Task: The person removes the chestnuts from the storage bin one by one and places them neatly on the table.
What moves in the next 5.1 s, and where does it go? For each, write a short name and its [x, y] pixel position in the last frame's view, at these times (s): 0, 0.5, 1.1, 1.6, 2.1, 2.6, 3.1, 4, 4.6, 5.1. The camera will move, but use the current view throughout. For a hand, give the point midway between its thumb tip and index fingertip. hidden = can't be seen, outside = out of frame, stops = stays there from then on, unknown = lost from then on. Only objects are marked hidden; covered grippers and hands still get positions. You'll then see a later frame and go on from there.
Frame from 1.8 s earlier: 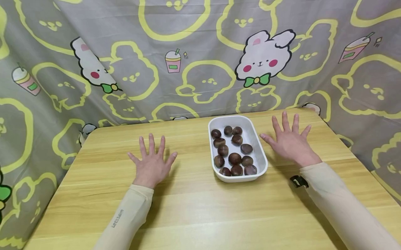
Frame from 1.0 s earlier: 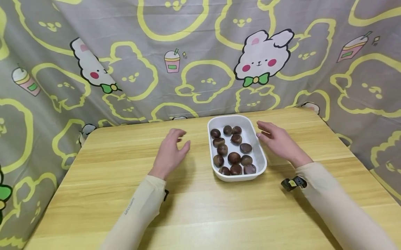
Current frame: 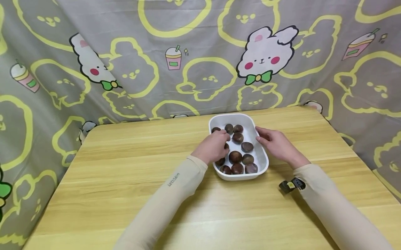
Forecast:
brown chestnut: [226, 148] [228, 149] [229, 147] [230, 145] [219, 135] [193, 131] [193, 136] stops
left hand: [228, 146] [227, 149] [228, 150] [231, 147] [222, 134] [195, 130] [193, 135] [192, 136] [192, 136] [199, 132]

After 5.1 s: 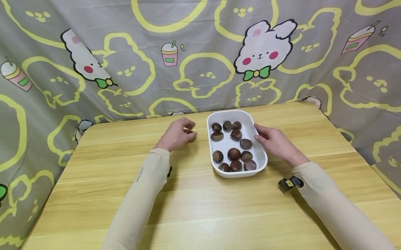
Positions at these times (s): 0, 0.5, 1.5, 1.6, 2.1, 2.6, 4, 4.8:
brown chestnut: [217, 156] [217, 156] [222, 158] [222, 158] [224, 157] [226, 152] [171, 134] [174, 138]
left hand: [197, 130] [225, 148] [219, 157] [220, 157] [223, 158] [228, 154] [173, 135] [174, 138]

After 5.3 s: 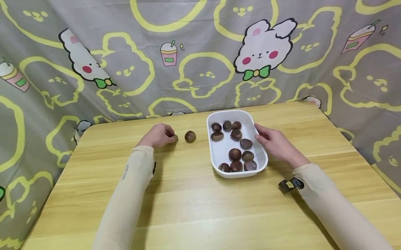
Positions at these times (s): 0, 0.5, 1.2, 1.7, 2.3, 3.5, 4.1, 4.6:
left hand: [174, 137] [174, 138] [189, 130] [216, 138] [236, 147] [235, 158] [237, 154] [239, 148]

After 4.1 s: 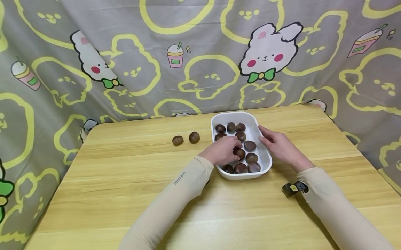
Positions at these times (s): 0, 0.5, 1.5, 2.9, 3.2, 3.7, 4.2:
brown chestnut: [239, 154] [241, 150] [186, 127] [161, 143] stops
left hand: [241, 156] [243, 150] [186, 125] [159, 141] [159, 141] [160, 138] [177, 125]

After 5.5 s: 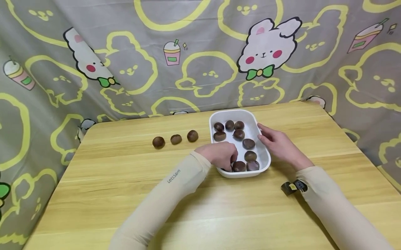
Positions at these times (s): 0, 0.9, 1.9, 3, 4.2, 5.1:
brown chestnut: [227, 168] [229, 167] [235, 160] [197, 138] [142, 143] [138, 146]
left hand: [231, 168] [228, 168] [235, 162] [198, 139] [141, 143] [138, 145]

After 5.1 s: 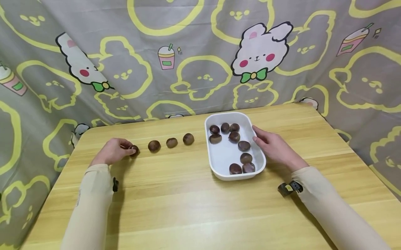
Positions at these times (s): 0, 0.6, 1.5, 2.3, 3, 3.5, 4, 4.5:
left hand: [133, 149] [133, 149] [149, 124] [228, 150] [237, 167] [237, 171] [237, 172] [238, 168]

